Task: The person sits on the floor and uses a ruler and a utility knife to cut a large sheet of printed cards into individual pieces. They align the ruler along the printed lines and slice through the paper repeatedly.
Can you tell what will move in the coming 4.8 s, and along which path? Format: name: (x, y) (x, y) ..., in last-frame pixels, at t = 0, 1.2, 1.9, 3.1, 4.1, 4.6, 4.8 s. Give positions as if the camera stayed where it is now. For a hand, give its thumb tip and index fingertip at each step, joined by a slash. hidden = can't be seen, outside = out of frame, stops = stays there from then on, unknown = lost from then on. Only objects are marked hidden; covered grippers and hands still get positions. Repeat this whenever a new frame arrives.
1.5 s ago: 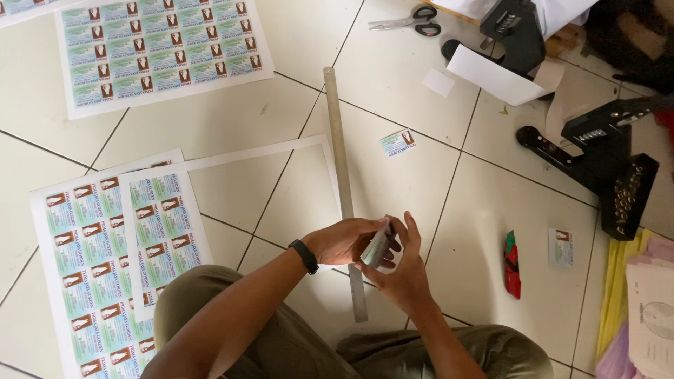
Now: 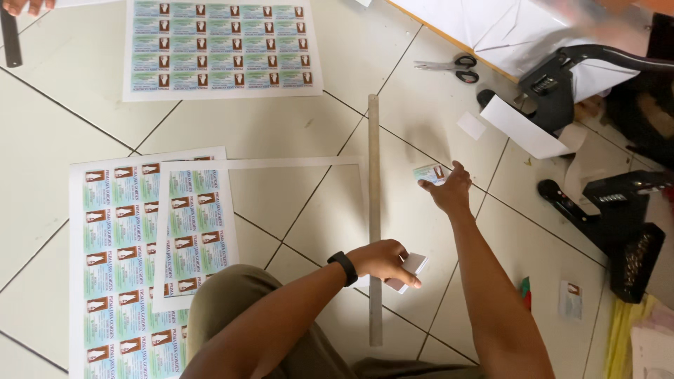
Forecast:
stack of cut printed cards: (405, 272) (423, 258) (428, 269) (430, 277) (432, 277) (435, 272) (430, 260)
small stack of cut printed cards: (571, 300) (571, 300) (571, 300) (571, 300) (568, 296) (560, 262) (483, 248)
left hand: (419, 288)/(406, 264) (428, 270)/(412, 243) (436, 272)/(445, 269) (440, 288)/(450, 273) (438, 289)/(449, 262) (438, 283)/(455, 253) (434, 268)/(446, 240)
right hand: (419, 184)/(455, 165) (431, 275)/(428, 251) (406, 293)/(430, 271) (428, 271)/(444, 246) (553, 294)/(576, 301) (548, 270)/(569, 263) (481, 257)/(494, 246)

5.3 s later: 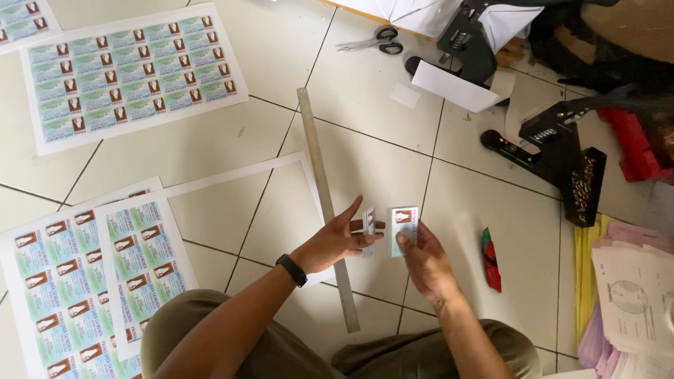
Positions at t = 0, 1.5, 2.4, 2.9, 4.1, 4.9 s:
stack of cut printed cards: (369, 231) (385, 239) (385, 237) (381, 237) (411, 226) (399, 228)
left hand: (377, 239)/(365, 198) (374, 223)/(372, 209) (369, 225)/(354, 205) (372, 233)/(359, 211) (423, 249)/(413, 198) (414, 232)/(413, 224)
right hand: (393, 236)/(397, 222) (380, 245)/(405, 219) (386, 244)/(412, 218) (389, 245)/(421, 219) (417, 239)/(403, 219) (397, 279)/(446, 206)

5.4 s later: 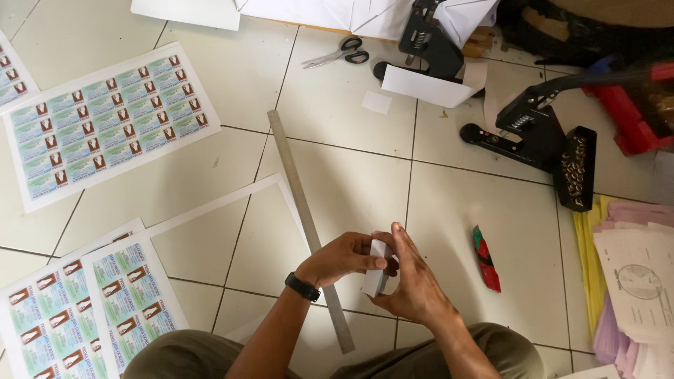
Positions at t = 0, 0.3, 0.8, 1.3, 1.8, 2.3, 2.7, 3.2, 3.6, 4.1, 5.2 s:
stack of cut printed cards: (377, 266) (373, 269) (378, 266) (389, 256) (394, 247) (388, 241) (386, 232) (388, 237) (397, 231) (407, 255) (414, 282)
left hand: (388, 264)/(384, 265) (383, 252)/(390, 256) (388, 263)/(392, 258) (395, 272)/(394, 270) (400, 263)/(392, 228) (387, 246)/(382, 237) (385, 238)/(379, 231) (381, 225)/(373, 220) (393, 237)/(384, 225) (404, 278)/(394, 203) (415, 295)/(425, 251)
right hand: (372, 295)/(395, 225) (370, 302)/(387, 229) (377, 294)/(388, 223) (378, 281)/(407, 214) (384, 269)/(412, 212) (368, 279)/(417, 208) (387, 242)/(383, 233) (391, 244)/(390, 242) (398, 238)/(396, 236) (411, 260)/(412, 252) (420, 286)/(419, 275)

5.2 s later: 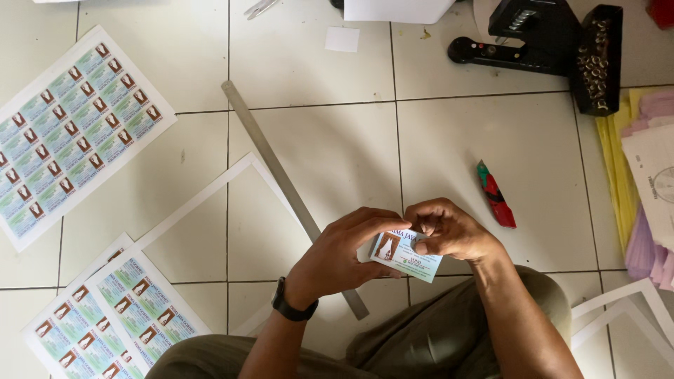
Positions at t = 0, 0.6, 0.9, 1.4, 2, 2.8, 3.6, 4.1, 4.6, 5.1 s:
stack of cut printed cards: (406, 254) (407, 253) (408, 254) (408, 254) (407, 253) (407, 254) (412, 258) (482, 193) (531, 171) (543, 172)
left hand: (404, 274)/(409, 222) (405, 275)/(409, 223) (405, 275)/(410, 224) (404, 276)/(407, 223) (404, 275)/(409, 222) (403, 276)/(411, 219) (408, 283)/(411, 219) (421, 252)/(375, 187) (422, 300)/(398, 224) (403, 273)/(397, 233)
right hand: (417, 251)/(416, 238) (416, 250)/(414, 239) (415, 251)/(414, 238) (414, 250)/(413, 239) (414, 251)/(414, 238) (413, 250)/(416, 237) (418, 257)/(410, 243) (492, 204)/(490, 191) (545, 169)/(561, 166) (475, 205)/(487, 198)

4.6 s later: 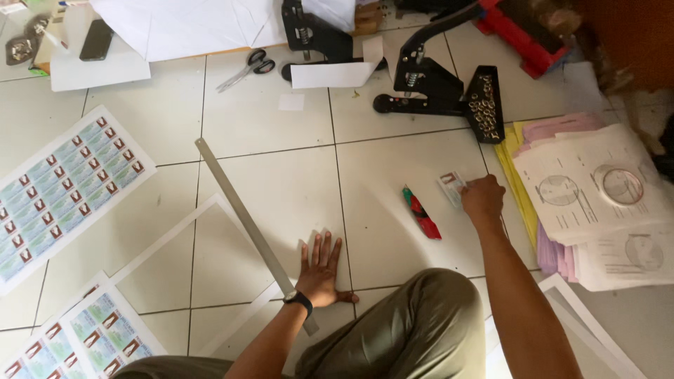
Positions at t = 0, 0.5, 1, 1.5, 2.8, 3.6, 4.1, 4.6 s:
white paper border offcut: (179, 311) (179, 311) (158, 333) (156, 348) (192, 353) (392, 364) (530, 372) (530, 372)
large sheet of printed cards: (79, 342) (79, 342) (79, 342) (79, 342) (79, 342) (79, 342) (79, 342) outside
long metal ruler: (255, 235) (255, 235) (249, 231) (265, 211) (259, 229) stops
left hand: (360, 303)/(338, 239) (345, 281)/(340, 248) (250, 330)/(241, 318) (250, 328)/(251, 327) (209, 294)/(219, 286) (233, 288)/(232, 287) (146, 296)/(145, 296) outside
right hand: (464, 186)/(477, 183) (399, 216)/(408, 210) (304, 319)/(306, 293) (329, 292)/(324, 283) (307, 308)/(302, 298) unknown

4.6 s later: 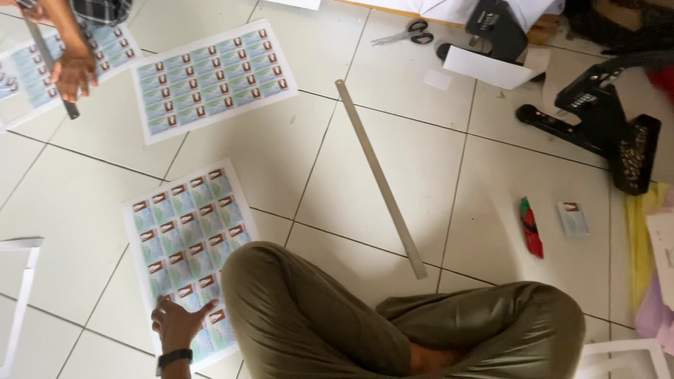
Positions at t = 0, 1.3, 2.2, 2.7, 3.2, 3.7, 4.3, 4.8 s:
large sheet of printed cards: (195, 263) (178, 248) (400, 135) (381, 194) (361, 194) (358, 192) (364, 186) (362, 188)
long metal ruler: (380, 179) (375, 174) (540, 123) (454, 145) (403, 164) (396, 165) (391, 167) (394, 163)
left hand: (217, 300)/(155, 295) (128, 303)/(111, 302) (321, 178)/(318, 180) (334, 226)/(313, 198) (325, 230)/(323, 215) (328, 231)/(322, 212) (340, 230)/(322, 207) (367, 252)/(339, 203)

